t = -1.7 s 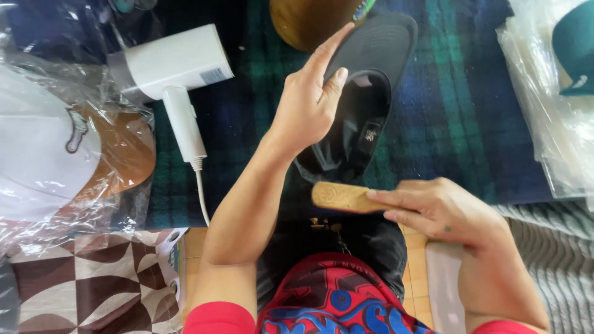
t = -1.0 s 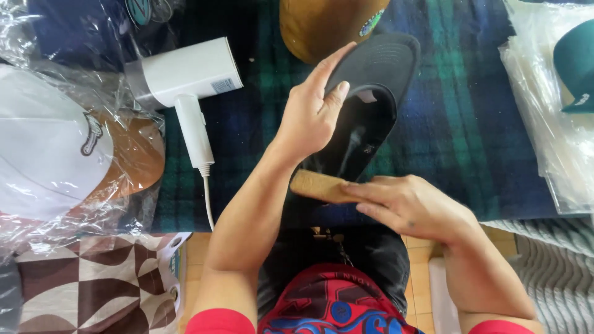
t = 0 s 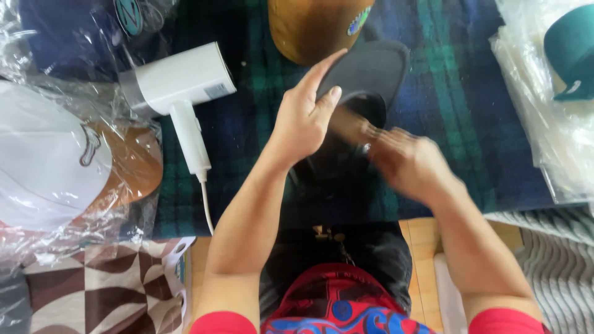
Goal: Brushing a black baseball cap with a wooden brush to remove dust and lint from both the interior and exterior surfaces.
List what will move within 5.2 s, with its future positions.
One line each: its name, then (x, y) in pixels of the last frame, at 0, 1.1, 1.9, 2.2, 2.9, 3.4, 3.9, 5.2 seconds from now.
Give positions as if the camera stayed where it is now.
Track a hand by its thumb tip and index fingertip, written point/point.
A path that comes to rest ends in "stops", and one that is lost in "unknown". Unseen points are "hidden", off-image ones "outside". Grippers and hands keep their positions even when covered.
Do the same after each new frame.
black baseball cap with orange logo: (355, 109) (305, 131) (333, 140) (334, 129) (340, 131) (341, 137) (337, 143) (345, 145)
wooden brush: (357, 130) (405, 138) (389, 100) (387, 70) (349, 149) (371, 136) (338, 158) (351, 161)
left hand: (336, 91)/(342, 56) (287, 189)/(272, 162) (315, 214)/(314, 207) (299, 180)/(280, 158) (313, 174)/(305, 169) (309, 179)/(301, 182) (309, 180)/(304, 187) (310, 184)/(297, 194)
right hand: (380, 161)/(371, 150) (423, 178)/(426, 147) (414, 118)/(403, 101) (414, 90)/(403, 74) (384, 173)/(376, 161) (379, 162)/(373, 149) (361, 164)/(357, 162) (380, 186)/(369, 171)

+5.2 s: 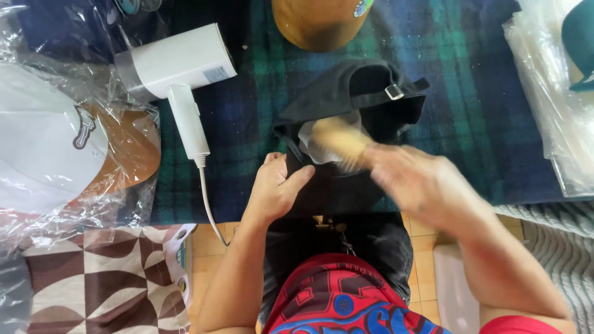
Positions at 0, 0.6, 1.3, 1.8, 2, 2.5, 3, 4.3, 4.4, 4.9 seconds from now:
black baseball cap with orange logo: (345, 128) (341, 134) (349, 135) (350, 129) (346, 134) (364, 131) (349, 118) (311, 144) (311, 139) (319, 135)
wooden brush: (351, 145) (396, 129) (402, 107) (340, 164) (398, 115) (360, 151) (394, 113) (356, 139) (369, 115) (328, 170)
left hand: (308, 169)/(295, 179) (311, 169)/(304, 172) (310, 170)/(304, 173) (308, 169)/(301, 174) (307, 167)/(301, 170) (325, 138)/(300, 139) (288, 154)/(250, 115) (265, 190)/(263, 175) (270, 186)/(268, 170) (270, 174)/(271, 157)
right hand: (380, 170)/(370, 155) (414, 153)/(400, 135) (418, 130)/(414, 123) (377, 176)/(367, 154) (413, 137)/(404, 126) (387, 175)/(381, 155) (412, 137)/(409, 125) (380, 167)/(374, 146) (386, 160)/(379, 140) (360, 183)/(347, 169)

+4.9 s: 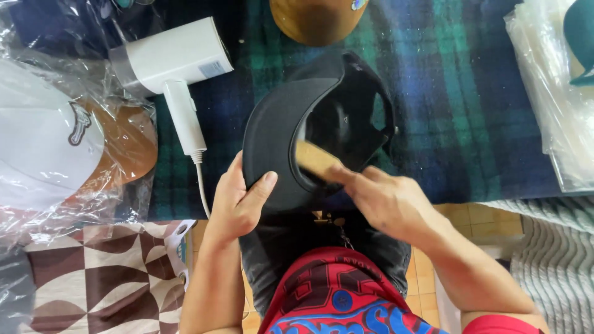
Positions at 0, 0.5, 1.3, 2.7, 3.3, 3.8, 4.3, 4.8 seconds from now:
black baseball cap with orange logo: (317, 130) (311, 124) (335, 97) (343, 63) (331, 57) (343, 69) (352, 63) (344, 79)
wooden brush: (327, 165) (388, 121) (360, 108) (464, 91) outside outside (320, 72) (292, 108)
left hand: (268, 169)/(269, 152) (261, 156)/(253, 122) (302, 134)/(304, 122) (288, 43)/(280, 15) (288, 71)/(270, 26) (297, 81)/(283, 32) (298, 93)/(283, 50) (296, 126)/(285, 103)
right hand: (358, 178)/(345, 165) (404, 161)/(397, 140) (377, 140)/(372, 118) (468, 124)/(467, 102) (389, 33)/(405, 43) (399, 34)/(412, 43) (338, 96)/(344, 73) (316, 122)/(333, 114)

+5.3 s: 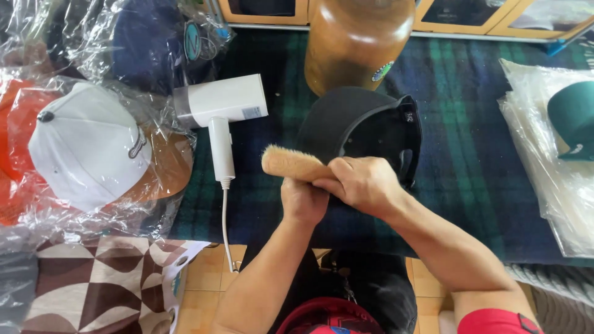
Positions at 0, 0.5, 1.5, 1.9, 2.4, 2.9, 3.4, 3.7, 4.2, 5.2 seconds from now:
black baseball cap with orange logo: (362, 139) (361, 139) (351, 145) (362, 142) (366, 142) (350, 112) (356, 180) (356, 180) (365, 151) (360, 51)
wooden brush: (302, 167) (306, 164) (367, 103) (370, 150) (383, 167) (467, 200) (455, 159) (450, 147) (452, 152) (455, 161)
left hand: (314, 173)/(307, 157) (315, 172)/(307, 160) (303, 151)/(313, 141) (299, 154)/(308, 139) (293, 147)/(313, 133) (292, 162)/(294, 136) (329, 236)/(340, 225) (304, 141)/(298, 136) (339, 128)/(338, 86) outside
right hand: (324, 173)/(342, 169) (326, 169)/(348, 167) (372, 133)/(392, 142) (384, 171)/(407, 172) (393, 195)/(412, 197) (466, 230)/(473, 233) (457, 170)/(464, 168) (430, 152)/(431, 146) (405, 135)/(400, 91) (380, 54)/(391, 22)

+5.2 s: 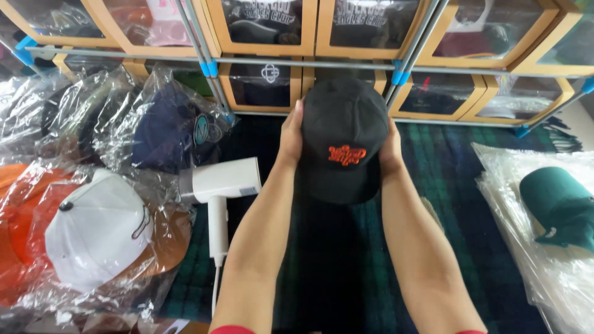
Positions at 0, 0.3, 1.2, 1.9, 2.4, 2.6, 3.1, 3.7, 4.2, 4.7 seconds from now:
black baseball cap with orange logo: (343, 139) (348, 179) (343, 261) (338, 235) (335, 241) (337, 243) (341, 247) (334, 262) stops
wooden brush: (432, 213) (432, 213) (432, 213) (432, 213) (432, 213) (432, 213) (432, 213) (432, 213) (451, 230) (339, 172)
left hand: (303, 92)/(311, 92) (299, 128)/(308, 124) (312, 175)/(320, 162) (288, 171)/(309, 177) (289, 171)/(310, 172) (291, 170)/(309, 168) (295, 170)/(310, 171) (270, 181)/(286, 165) (282, 228)/(271, 204) (319, 280)/(284, 228)
right hand: (363, 138)/(371, 112) (381, 163)/(385, 143) (412, 166)/(393, 144) (408, 203)/(402, 181) (427, 227)/(426, 198) (424, 234)/(426, 205) (382, 178)/(391, 149) (416, 211)/(432, 201) (475, 259)/(472, 238) (378, 157)/(373, 150)

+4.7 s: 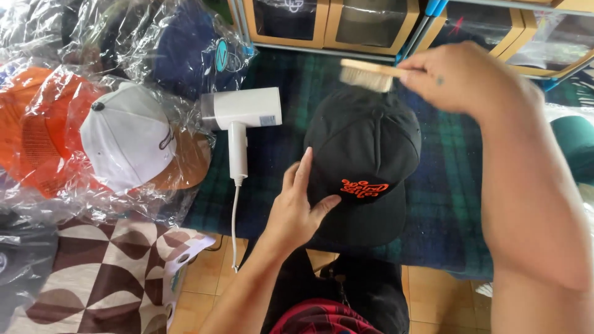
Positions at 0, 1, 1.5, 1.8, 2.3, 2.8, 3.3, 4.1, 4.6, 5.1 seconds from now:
wooden brush: (379, 73) (315, 96) (342, 92) (367, 114) (364, 75) (406, 97) (397, 90) (461, 97) (483, 124) (427, 167)
left hand: (337, 200)/(306, 152) (323, 195)/(302, 162) (263, 122)/(253, 100) (249, 124)/(235, 107) (252, 66)/(239, 44) (333, 93)/(346, 86) (321, 94)/(342, 93) (317, 99)/(320, 117) (316, 100)/(315, 118) (314, 103)/(321, 117)
right hand: (410, 79)/(402, 77) (348, 87)/(339, 88) (377, 98)/(383, 95) (399, 110)/(384, 105) (408, 87)/(392, 69) (422, 100)/(418, 105) (444, 113)/(434, 93) (471, 131)/(468, 110) (505, 163)/(504, 139) (439, 198)/(433, 186)

